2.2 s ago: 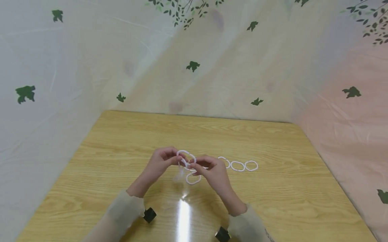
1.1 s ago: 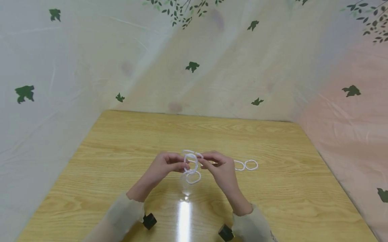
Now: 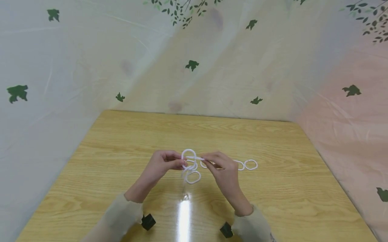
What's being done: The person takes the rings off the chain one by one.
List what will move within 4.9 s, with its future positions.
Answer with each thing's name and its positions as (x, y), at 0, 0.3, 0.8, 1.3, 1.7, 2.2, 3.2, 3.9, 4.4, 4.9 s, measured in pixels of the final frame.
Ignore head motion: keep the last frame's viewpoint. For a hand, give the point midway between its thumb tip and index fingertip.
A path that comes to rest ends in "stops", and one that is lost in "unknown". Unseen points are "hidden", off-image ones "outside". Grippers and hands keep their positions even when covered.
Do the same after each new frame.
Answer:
white plastic ring: (194, 159) (195, 159) (196, 160) (202, 163) (208, 164) (213, 171) (209, 175) stops
white plastic ring: (189, 159) (189, 158) (189, 159) (189, 160) (189, 160) (188, 159) (187, 159) (188, 159) (190, 162) (192, 166)
right hand: (202, 159) (203, 160) (204, 160) (207, 162) (214, 163) (219, 169) (215, 174) (212, 169) (201, 160) (196, 162)

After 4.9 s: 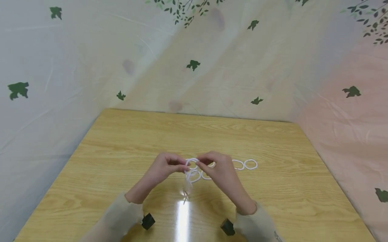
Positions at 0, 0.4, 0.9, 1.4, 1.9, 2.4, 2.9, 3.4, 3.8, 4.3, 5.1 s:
white plastic ring: (193, 165) (195, 164) (197, 158) (198, 158) (196, 158) (198, 157) (200, 156) (210, 158) (223, 161) (224, 167) (223, 172)
white plastic ring: (189, 178) (189, 176) (192, 166) stops
white plastic ring: (186, 193) (187, 191) (189, 181) (188, 182) (189, 181) (191, 180) (191, 179) stops
right hand: (197, 161) (200, 161) (204, 158) (205, 159) (204, 163) (205, 162) (208, 161) (216, 158) (229, 161) (231, 166) (231, 169)

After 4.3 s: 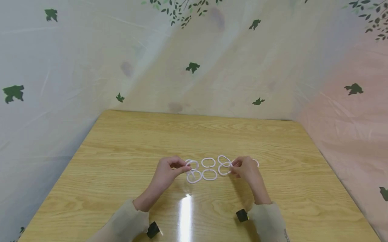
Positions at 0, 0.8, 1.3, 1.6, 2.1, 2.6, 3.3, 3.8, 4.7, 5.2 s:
white plastic ring: (192, 167) (192, 168) (192, 168) (192, 170) (193, 174) (195, 167) (197, 162) (200, 162) (204, 163) (205, 162)
white plastic ring: (192, 178) (191, 179) (191, 180) (190, 183) (191, 186) (190, 183) (191, 169) stops
right hand: (232, 168) (232, 171) (213, 168) (202, 168) (197, 171) (201, 166) (204, 162) (207, 162) (212, 163) (212, 163)

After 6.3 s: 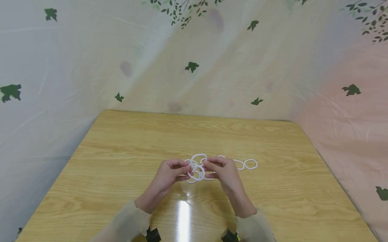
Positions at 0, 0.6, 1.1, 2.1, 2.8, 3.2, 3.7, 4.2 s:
white plastic ring: (199, 161) (199, 160) (202, 158) (237, 168) (239, 174) stops
white plastic ring: (196, 173) (196, 174) (194, 172) (193, 169) (194, 168) (204, 162) (224, 158) (242, 163)
left hand: (191, 168) (191, 169) (189, 168) (188, 166) (190, 164) (199, 158) (219, 153) (240, 158)
right hand: (204, 163) (204, 162) (210, 160) (244, 169) (245, 178) (248, 178) (258, 175) (266, 176)

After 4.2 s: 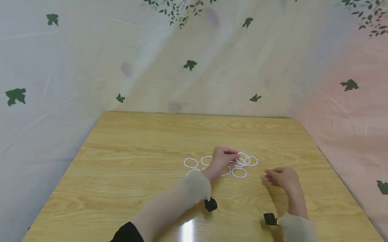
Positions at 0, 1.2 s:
white plastic ring: (242, 159) (255, 172)
left hand: (240, 155) (252, 170)

